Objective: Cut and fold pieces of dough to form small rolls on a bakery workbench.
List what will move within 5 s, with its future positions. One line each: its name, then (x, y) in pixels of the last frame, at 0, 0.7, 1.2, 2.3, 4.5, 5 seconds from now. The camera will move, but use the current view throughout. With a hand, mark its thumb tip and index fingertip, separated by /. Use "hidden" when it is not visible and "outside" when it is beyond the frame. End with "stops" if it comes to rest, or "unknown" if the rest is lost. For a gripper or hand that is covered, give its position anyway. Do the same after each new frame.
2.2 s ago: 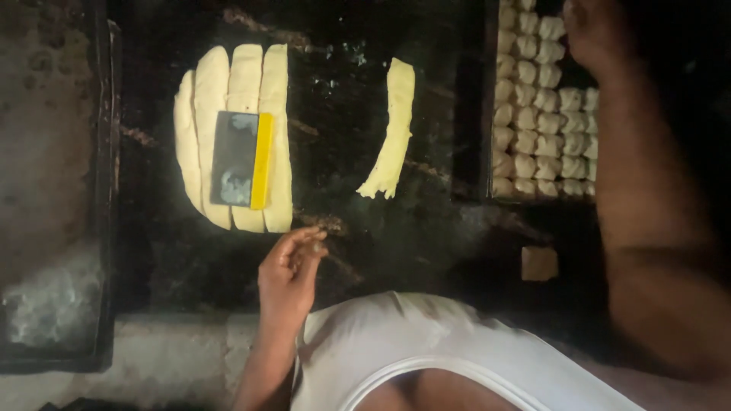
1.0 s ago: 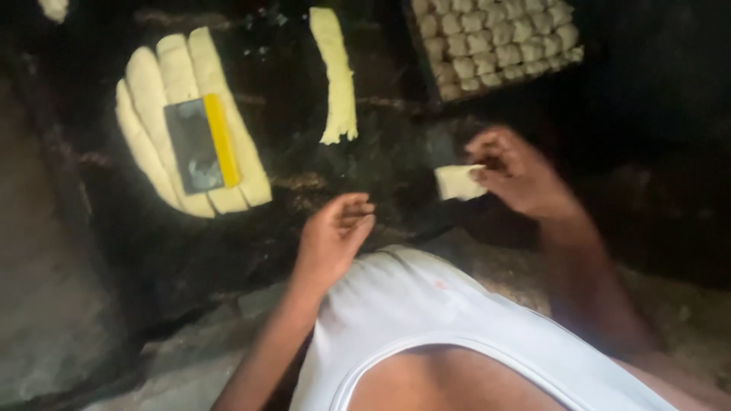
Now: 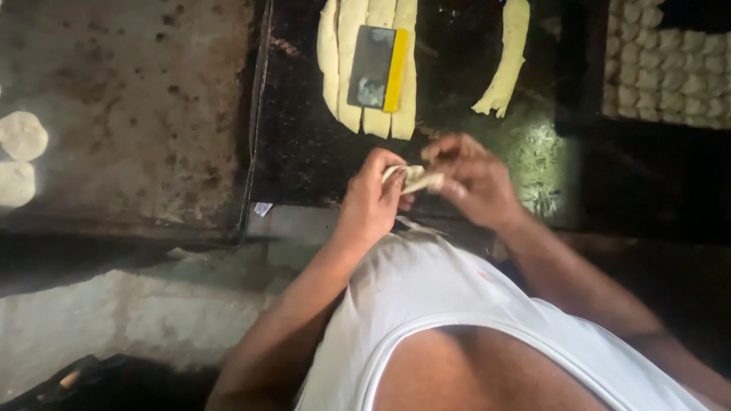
small square dough piece: (412, 178) (447, 179) (426, 165) (419, 156) hidden hidden
left hand: (406, 172)/(405, 163) (420, 179)/(407, 182) (414, 178)/(397, 180) (415, 154)/(409, 131) (415, 148)/(414, 133) (401, 143)/(399, 139)
right hand: (426, 188)/(420, 176) (494, 178)/(501, 167) (479, 162)/(472, 134) (470, 207)/(467, 195) outside outside

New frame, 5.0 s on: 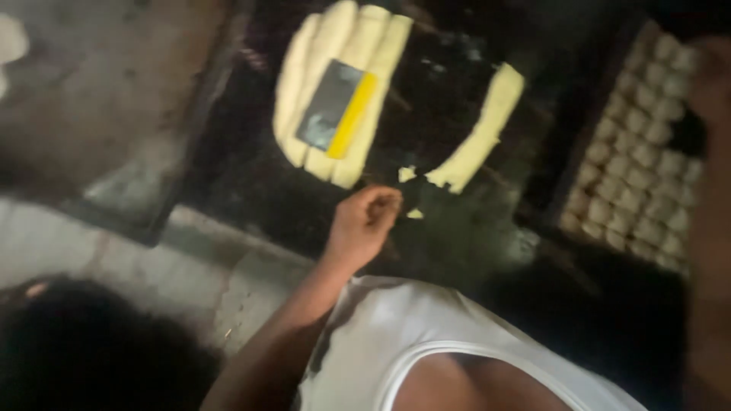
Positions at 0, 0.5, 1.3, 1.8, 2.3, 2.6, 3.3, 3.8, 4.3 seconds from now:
dough scraper with yellow handle: (336, 110) (336, 110) (351, 82) (347, 35) stops
long dough strip: (378, 100) (378, 100) (378, 100) (378, 100) (404, 63) (366, 66) (486, 252) (540, 261) (539, 261)
left hand: (398, 204)/(398, 198) (348, 199)/(333, 190) (349, 182)/(331, 169) (363, 165)/(345, 152) (360, 164)/(335, 139) (347, 155)/(301, 121) (414, 238)/(420, 217) (462, 227)/(445, 228) (479, 244)/(472, 229)

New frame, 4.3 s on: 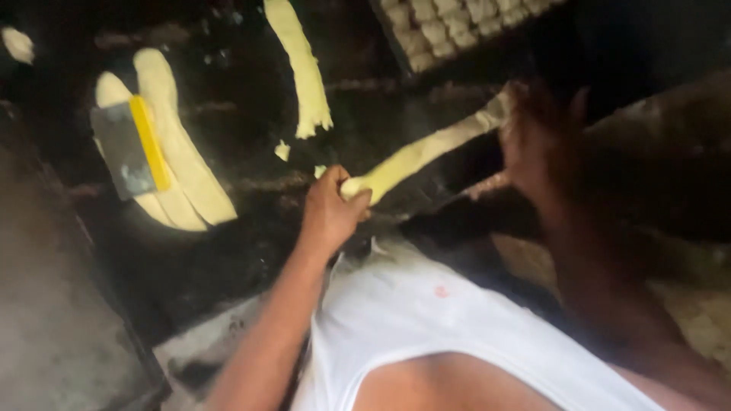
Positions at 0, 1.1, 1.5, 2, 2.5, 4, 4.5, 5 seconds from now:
dough scraper with yellow handle: (130, 147) (130, 147) (130, 147) (130, 147) (130, 147) (314, 220) (345, 192) (401, 140)
long dough strip: (425, 150) (388, 183) (358, 205) (311, 240) (203, 359) outside stops
left hand: (368, 186)/(353, 178) (362, 182)/(362, 171) (356, 186)/(353, 179) (342, 194)/(327, 188) (289, 232)/(276, 220) (258, 247)/(239, 237) (254, 252)/(235, 246) (247, 246)/(234, 243)
right hand: (482, 138)/(490, 109) (431, 157)/(426, 126) (402, 182)/(393, 151) (365, 218)/(351, 184) (328, 260)/(310, 219) (317, 217)/(317, 171) (347, 183)/(357, 148) (408, 126)/(419, 103)

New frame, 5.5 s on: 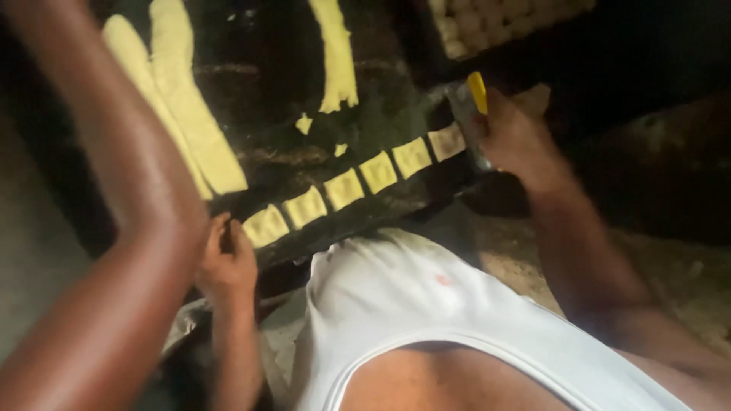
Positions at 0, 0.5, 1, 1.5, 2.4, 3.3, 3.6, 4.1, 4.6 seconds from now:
dough scraper with yellow handle: (471, 119) (533, 106) (352, 148) (226, 129) stops
small square dough piece: (265, 226) (265, 226) (265, 226) (322, 216) (253, 230) (298, 224) (304, 221) (309, 210) (332, 215)
tiny dough scrap: (304, 123) (304, 123) (304, 123) (304, 123) (352, 175) hidden hidden hidden hidden
left hand: (235, 225)/(228, 217) (227, 224)/(222, 218) (258, 217)/(240, 203) (300, 225)/(283, 201) (254, 240)/(247, 225) (291, 222)/(302, 211) (301, 227)/(298, 223) (319, 224)/(321, 201) (326, 221)/(327, 202)
right hand: (494, 119)/(503, 104) (543, 120)/(552, 119) (364, 150)/(347, 121) (341, 215)/(317, 199) (347, 174)/(344, 162) (323, 246)/(303, 221) (318, 208)/(307, 196) (325, 215)/(319, 201) (329, 213)/(315, 203)

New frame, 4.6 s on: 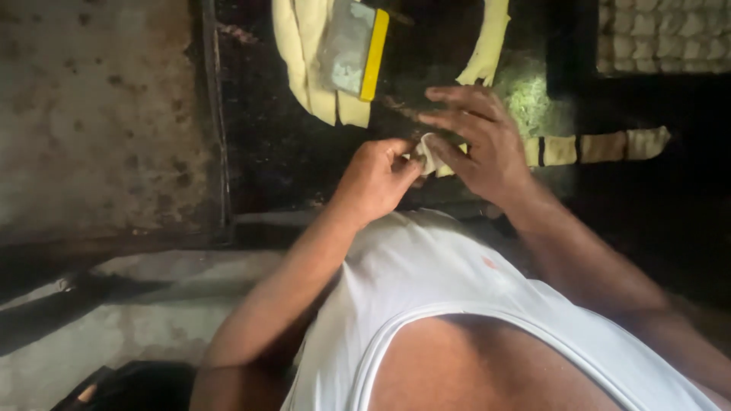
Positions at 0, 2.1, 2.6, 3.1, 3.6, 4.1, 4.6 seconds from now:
small square dough piece: (428, 153) hidden hidden hidden (612, 43) (599, 32) hidden
left hand: (416, 159)/(422, 143) (292, 192)/(282, 173) (286, 190)/(270, 170) (302, 185)/(292, 170) (310, 191)/(309, 174) (315, 190)/(315, 172) (328, 175)/(322, 160)

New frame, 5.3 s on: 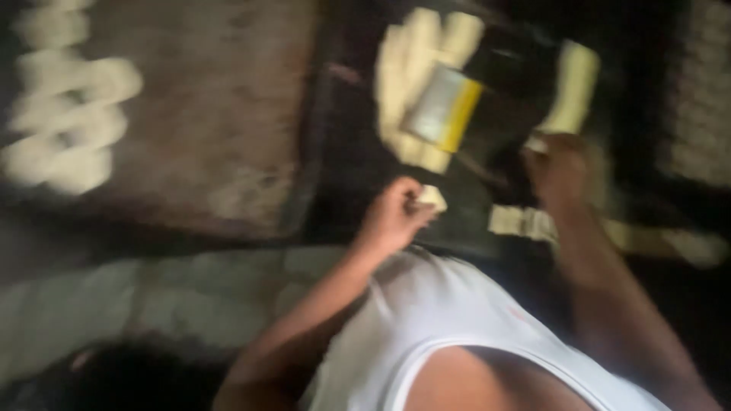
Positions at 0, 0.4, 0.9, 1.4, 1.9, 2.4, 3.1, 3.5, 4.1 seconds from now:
small square dough piece: (429, 200) (447, 184) (463, 176) (485, 160) (499, 164) (479, 199) (466, 184) (445, 180) (455, 183)
left hand: (432, 209)/(422, 199) (433, 197)/(419, 178) (462, 211)/(424, 146) (468, 170)/(467, 163) (492, 201)/(474, 186) (484, 195)/(493, 190) (482, 174)/(488, 168) (482, 175)/(479, 159) (487, 182)/(486, 165)
right hand: (528, 151)/(538, 135) (540, 176)/(533, 172) (469, 183)/(461, 166) (501, 172)/(495, 151) (511, 169)/(505, 166) (494, 232)/(501, 205) (509, 218)/(520, 203) (506, 242)/(503, 233) (495, 204)/(510, 194)

